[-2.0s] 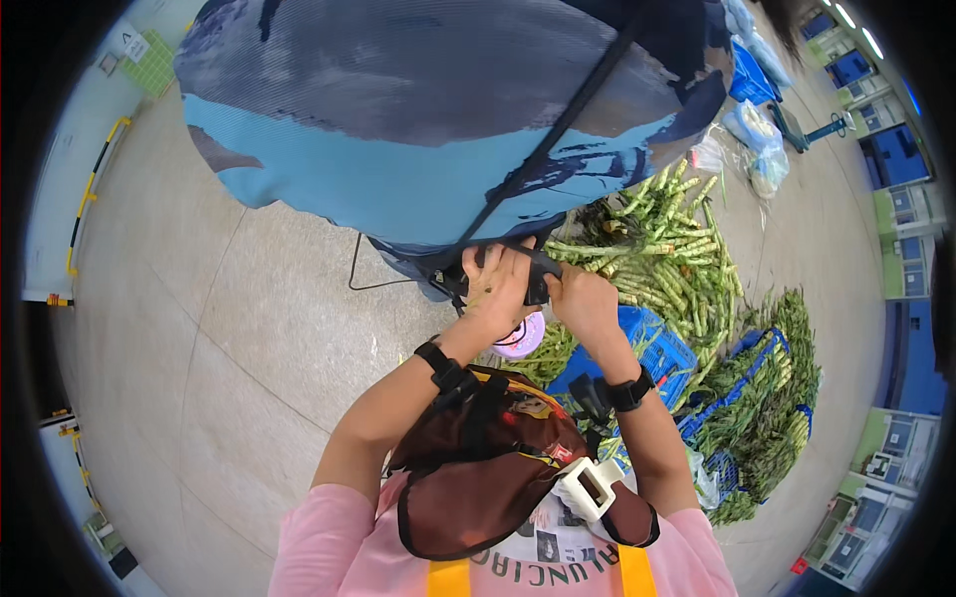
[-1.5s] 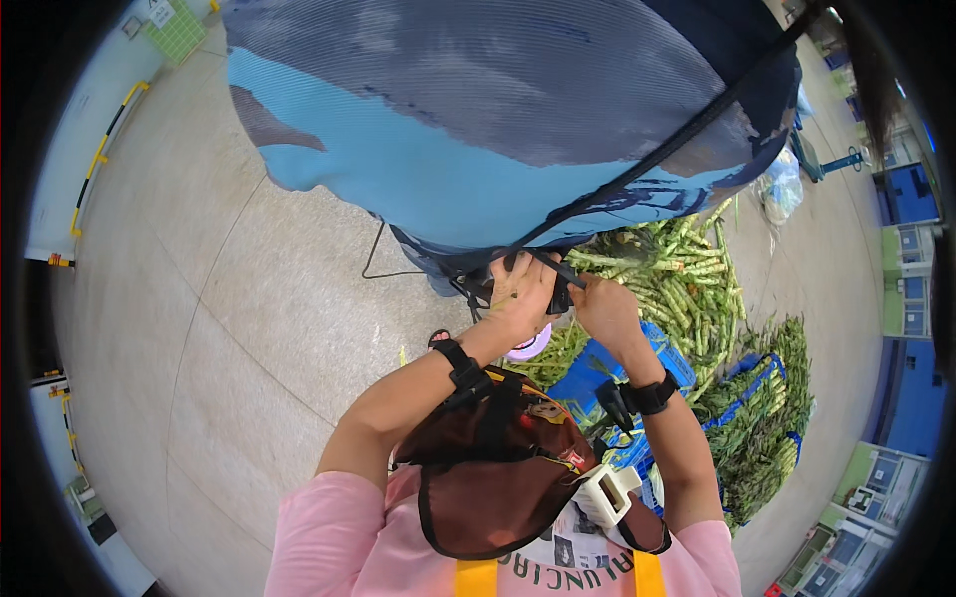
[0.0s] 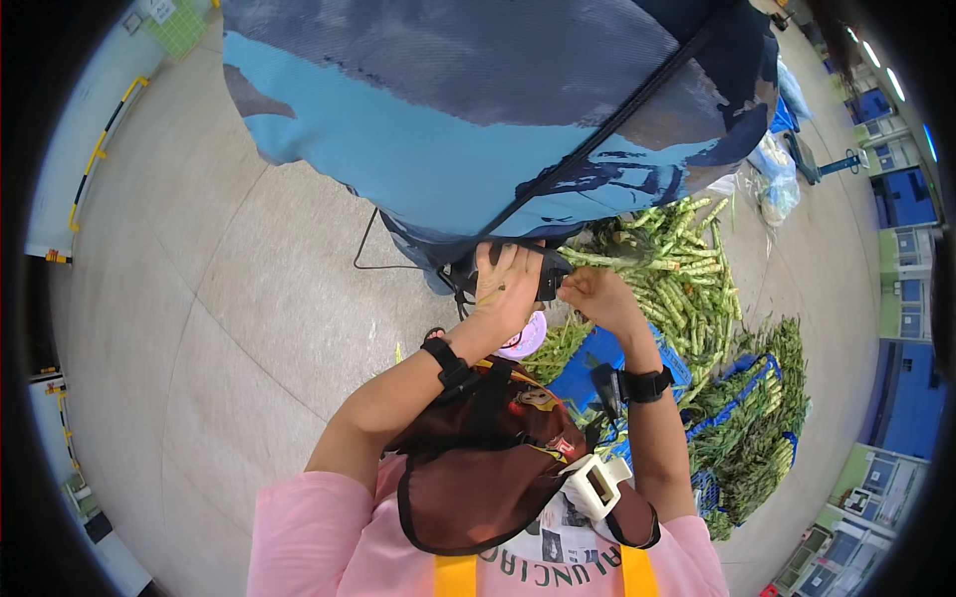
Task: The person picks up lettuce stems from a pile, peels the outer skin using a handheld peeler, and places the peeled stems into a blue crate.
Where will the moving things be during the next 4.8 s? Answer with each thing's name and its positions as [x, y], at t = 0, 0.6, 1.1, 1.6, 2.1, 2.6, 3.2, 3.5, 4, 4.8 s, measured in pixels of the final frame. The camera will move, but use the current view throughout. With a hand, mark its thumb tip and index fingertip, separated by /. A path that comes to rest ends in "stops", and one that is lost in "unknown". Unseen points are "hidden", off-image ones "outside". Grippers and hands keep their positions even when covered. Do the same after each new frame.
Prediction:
black zippered equipment pouch: [526, 272] [529, 258] [534, 257] [545, 271] [548, 280] [546, 260] [567, 269] [561, 279] [518, 295] [555, 275]
left hand: [539, 305]/[538, 242] [467, 314]/[458, 285] [497, 308]/[488, 294] [507, 292]/[509, 299] [521, 331]/[554, 299] [553, 313]/[583, 284] [562, 302]/[553, 279] [552, 325]/[554, 309] [500, 359]/[497, 332] [549, 336]/[548, 304]
right hand: [564, 293]/[567, 283] [566, 251]/[560, 245] [560, 250]/[560, 248] [563, 273]/[571, 268] [564, 286]/[573, 275] [564, 279]/[565, 280] [578, 290]/[581, 287] [582, 293]/[587, 288] [553, 300]/[553, 297] [592, 305]/[592, 297]

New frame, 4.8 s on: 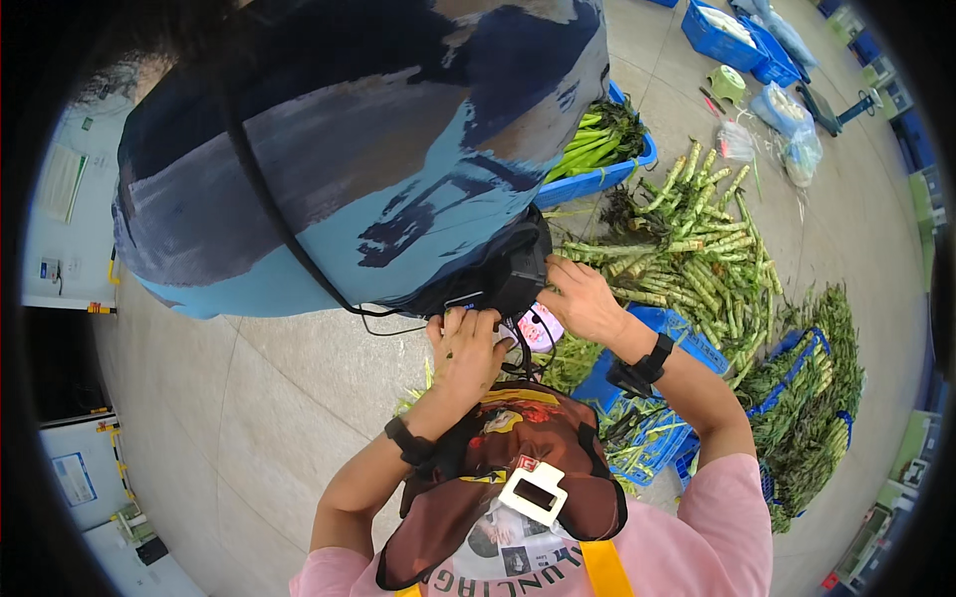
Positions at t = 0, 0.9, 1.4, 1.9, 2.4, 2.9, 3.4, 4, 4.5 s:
black zippered equipment pouch: [502, 279] [498, 267] [488, 268] [500, 273] [515, 274] [517, 271] [523, 264] [513, 263] [512, 264]
left hand: [506, 342]/[496, 310] [494, 336]/[523, 288] [478, 339]/[510, 288] [492, 341]/[507, 286] [526, 313]/[495, 253] [516, 306]/[497, 257] [521, 294]/[505, 239] [520, 352]/[512, 265] [530, 340]/[524, 277]
right hand: [549, 304]/[547, 296] [537, 294]/[526, 283] [529, 276]/[523, 269] [542, 293]/[540, 286] [543, 308]/[545, 302] [545, 307]/[542, 297] [549, 296]/[542, 289] [540, 293]/[540, 284] [565, 243]/[561, 226]

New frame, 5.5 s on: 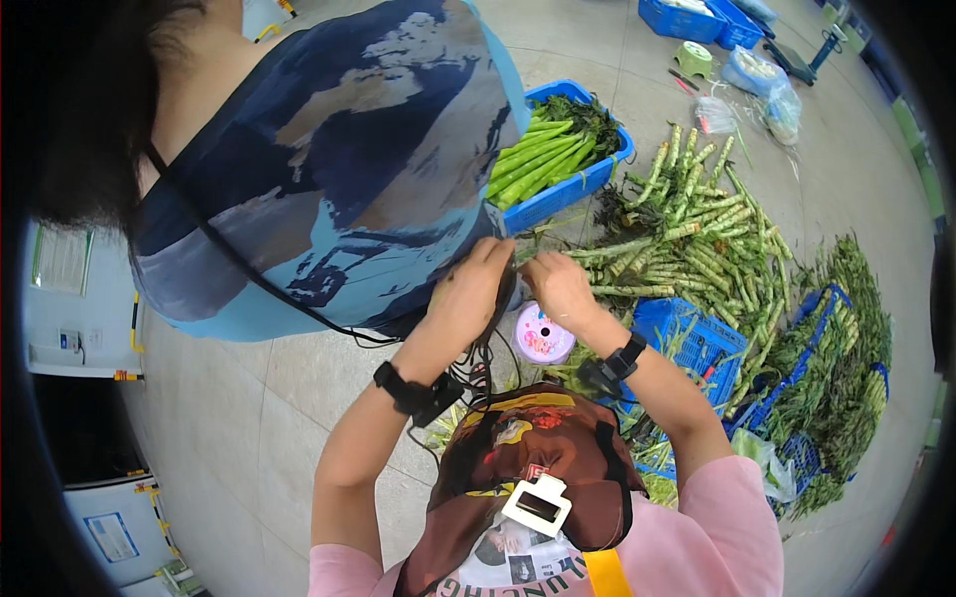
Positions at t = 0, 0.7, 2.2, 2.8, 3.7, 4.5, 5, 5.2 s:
black zippered equipment pouch: [485, 291] [475, 335] [418, 327] [473, 360] [519, 370] [536, 379] [496, 353] [469, 333]
left hand: [499, 279]/[506, 245] [460, 361]/[466, 326] [383, 316]/[392, 317] [380, 332]/[384, 323] [394, 338]/[393, 312] [401, 329]/[393, 326] [403, 325]/[397, 320] [402, 319]/[396, 313]
right hand: [529, 276]/[528, 271] [496, 322]/[494, 316] [389, 319]/[395, 324] [400, 325]/[404, 327] [396, 355]/[403, 349] [476, 336]/[481, 340] [502, 331]/[518, 337] [521, 369]/[534, 373]

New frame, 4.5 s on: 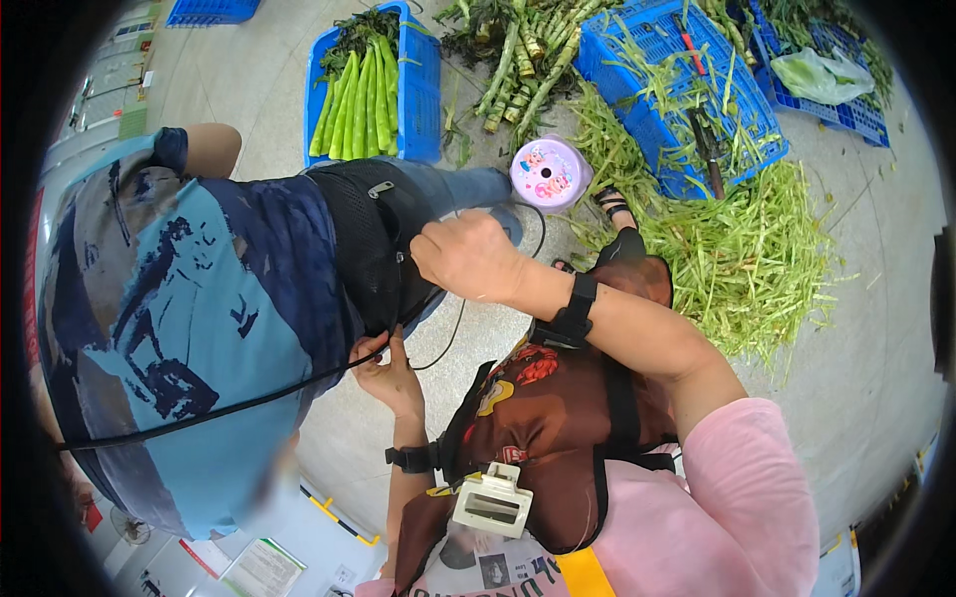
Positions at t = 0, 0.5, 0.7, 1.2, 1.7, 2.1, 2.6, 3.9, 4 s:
black zippered equipment pouch: [381, 254] [328, 287] [329, 296] [319, 323] [276, 317] [276, 317] [276, 317] hidden hidden
left hand: [398, 331]/[390, 337] [398, 326]/[389, 329] [393, 323]/[383, 325] [367, 319]/[358, 320] [411, 344]/[380, 335] [494, 360]/[478, 338] [554, 232]/[545, 205] [473, 135]/[490, 127] [469, 135]/[485, 130]
right hand: [428, 263]/[434, 260] [440, 230]/[463, 213] [514, 230]/[531, 217] [674, 311]/[687, 301] [683, 310]/[693, 299] [700, 269]/[700, 258] [740, 249]/[742, 248] [620, 308]/[605, 297] [614, 306]/[602, 301]

